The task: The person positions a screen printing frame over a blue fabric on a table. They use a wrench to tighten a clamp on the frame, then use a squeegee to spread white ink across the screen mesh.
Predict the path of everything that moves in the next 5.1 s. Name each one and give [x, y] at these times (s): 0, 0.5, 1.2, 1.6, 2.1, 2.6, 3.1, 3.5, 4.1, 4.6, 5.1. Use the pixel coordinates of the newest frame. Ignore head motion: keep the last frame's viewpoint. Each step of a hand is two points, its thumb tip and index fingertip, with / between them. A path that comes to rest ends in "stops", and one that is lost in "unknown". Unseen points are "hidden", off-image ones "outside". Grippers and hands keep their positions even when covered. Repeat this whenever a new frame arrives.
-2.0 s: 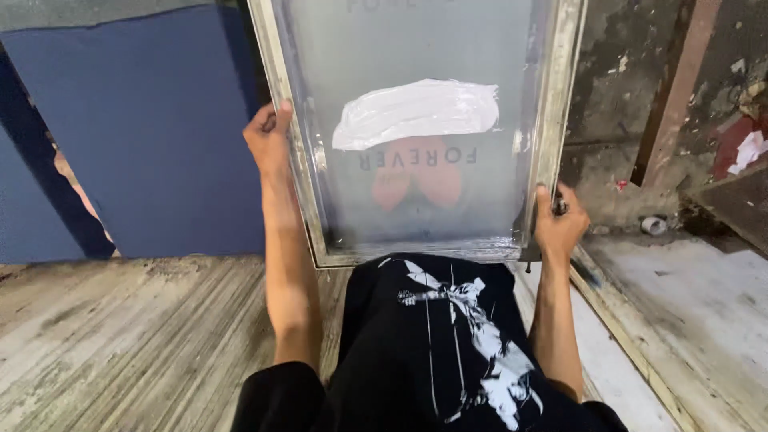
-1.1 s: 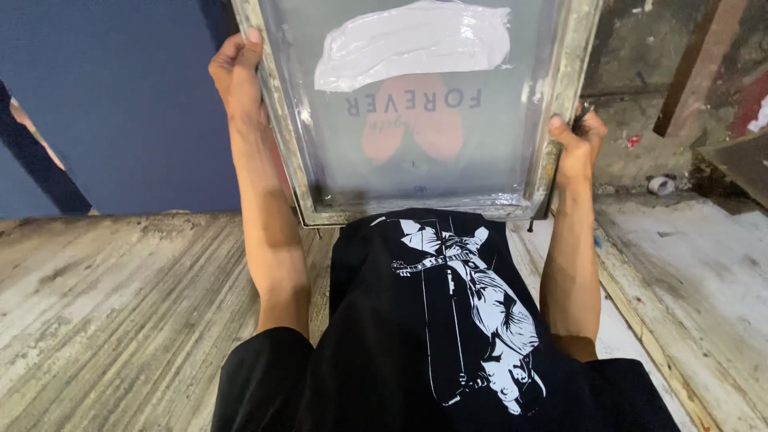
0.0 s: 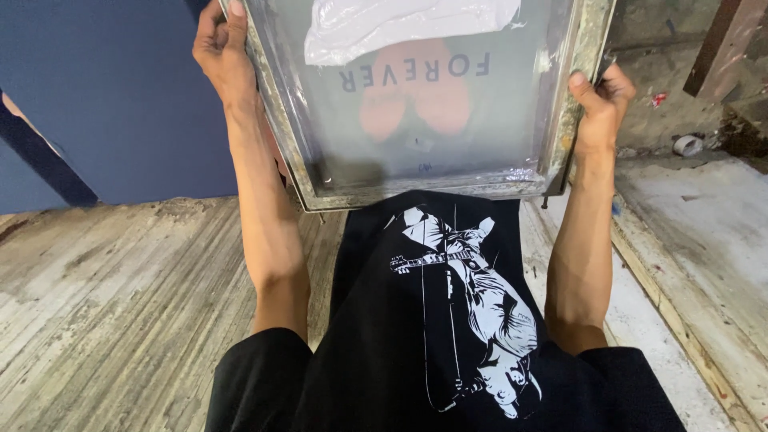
metal screen printing frame: [418, 66] [417, 58] [417, 60] [415, 61] [418, 55] [417, 58] [419, 59] [416, 50] [412, 75] [416, 66] [413, 62]
small metal wrench: [606, 70] [606, 70] [611, 75] [611, 62] [615, 53] [615, 49] [617, 51] [602, 87] [612, 117] [595, 105] [597, 90]
left hand: [233, 2]/outside [235, 1]/outside [268, 72]/[265, 77] [262, 56]/[260, 45] [254, 40]/[258, 51] [255, 41]/[255, 28] [254, 40]/[254, 26] [272, 96]/[263, 78] [262, 133]/[241, 98] [281, 108]/[255, 83] [280, 98]/[257, 70]
right hand: [573, 72]/[583, 81] [573, 73]/[597, 97] [580, 78]/[613, 84] [575, 73]/[609, 43] [580, 57]/[610, 20] [581, 55]/[604, 20] [585, 57]/[611, 19] [584, 77]/[612, 48] [598, 105]/[632, 53] [579, 89]/[613, 42] [581, 69]/[624, 28]

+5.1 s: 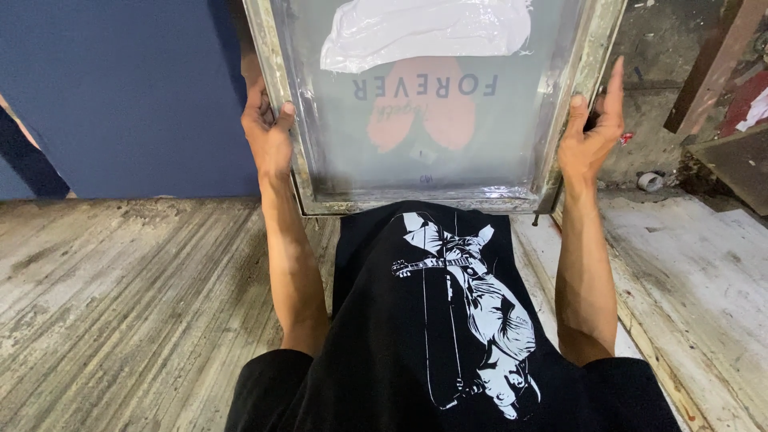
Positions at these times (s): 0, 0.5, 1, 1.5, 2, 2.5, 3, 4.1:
small metal wrench: [594, 115] [595, 111] [595, 110] [601, 94] [615, 52] stops
left hand: [293, 97]/[271, 69] [294, 96]/[273, 70] [291, 104]/[268, 62] [280, 71]/[274, 44] [272, 44]/[266, 22] stops
right hand: [582, 95]/[620, 62] [582, 93]/[594, 75] [583, 93]/[590, 78] [582, 85]/[589, 64] [590, 46]/[604, 64] [593, 55]/[620, 46] [591, 49]/[615, 67] [590, 42]/[599, 18]

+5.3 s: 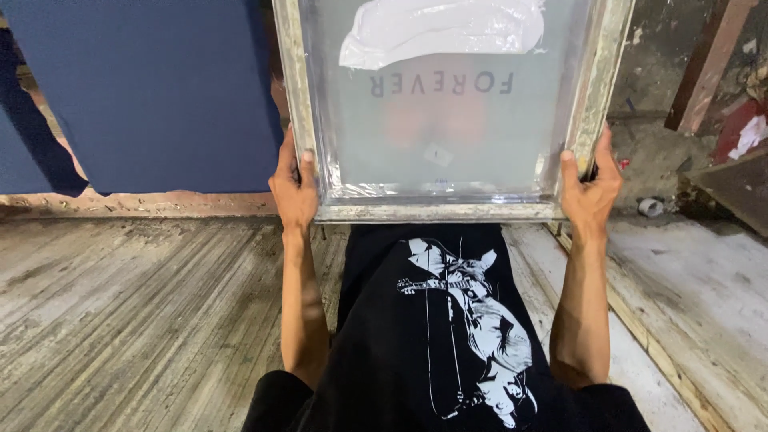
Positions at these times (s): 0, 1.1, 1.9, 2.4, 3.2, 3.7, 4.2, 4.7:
metal screen printing frame: [444, 74] [433, 92] [431, 92] [434, 101] [436, 98] [438, 88] [433, 84] [439, 78]
small metal wrench: hidden hidden [518, 150] [459, 125] [474, 131] [499, 171] [470, 148] [550, 118]
left hand: [305, 151]/[293, 122] [309, 135]/[302, 109] [306, 129]/[286, 101] [305, 141]/[293, 119] [304, 135]/[297, 115] [306, 133]/[294, 111] [308, 136]/[297, 113] [309, 136]/[303, 122]
right hand: [559, 154]/[594, 128] [551, 140]/[587, 115] [515, 130]/[531, 111] [481, 117]/[463, 86] [476, 127]/[481, 126] [505, 165]/[519, 168] [471, 154]/[470, 142] [583, 170]/[580, 155]

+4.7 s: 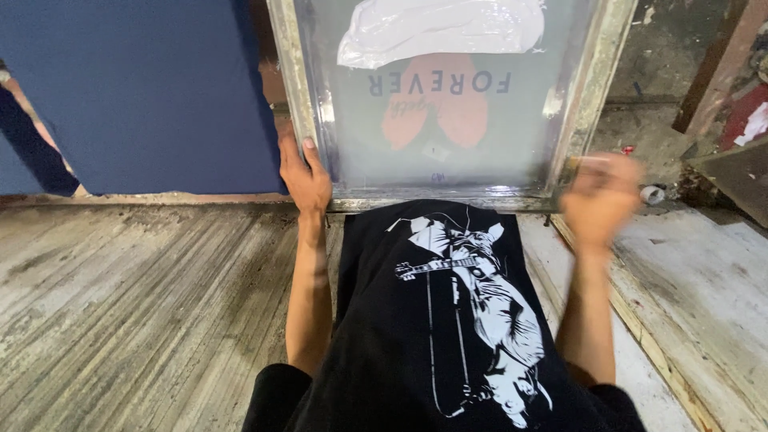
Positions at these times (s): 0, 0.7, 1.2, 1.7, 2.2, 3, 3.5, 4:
metal screen printing frame: [442, 72] outside [428, 22] [435, 16] [445, 26] stops
aluminum squeegee with yellow blade: hidden outside outside outside outside [448, 22] [440, 22] [437, 121]
small metal wrench: [555, 123] [676, 77] outside outside hidden hidden hidden hidden
left hand: [305, 143]/[299, 126] [306, 145]/[304, 143] [304, 144]/[300, 135] [306, 141]/[308, 136] outside [382, 52]/[381, 37] [348, 46]/[364, 46] [372, 141]/[378, 135]
right hand: [587, 178]/[585, 164] [665, 61]/[666, 82] outside outside outside [502, 48]/[505, 27] [500, 41]/[503, 34] [487, 145]/[478, 138]

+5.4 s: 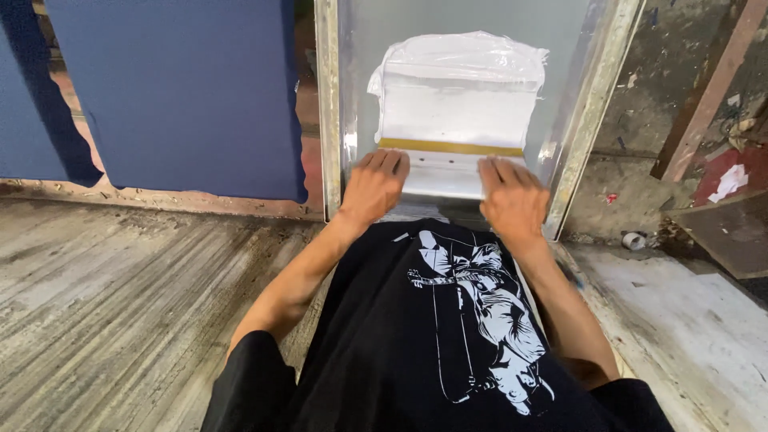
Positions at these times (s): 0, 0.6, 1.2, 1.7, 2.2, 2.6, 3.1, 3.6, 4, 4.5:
aluminum squeegee with yellow blade: [448, 169] [454, 130] [460, 106] [449, 158] [459, 94] [455, 98] [455, 135] [450, 153] [460, 104] [455, 127]
left hand: [389, 163]/[401, 154] [393, 138]/[401, 131] [393, 107]/[408, 99] [391, 169]/[400, 161] [384, 105]/[395, 110] [381, 114]/[391, 116] [394, 135]/[406, 129] [393, 166]/[402, 156] [389, 119]/[402, 114] [393, 133]/[407, 124]
right hand: [503, 168]/[483, 162] [499, 140]/[494, 132] [513, 113]/[501, 97] [493, 177]/[485, 157] [519, 109]/[501, 105] [505, 120]/[492, 101] [511, 136]/[495, 128] [495, 175]/[486, 152] [507, 117]/[494, 105] [505, 141]/[496, 123]

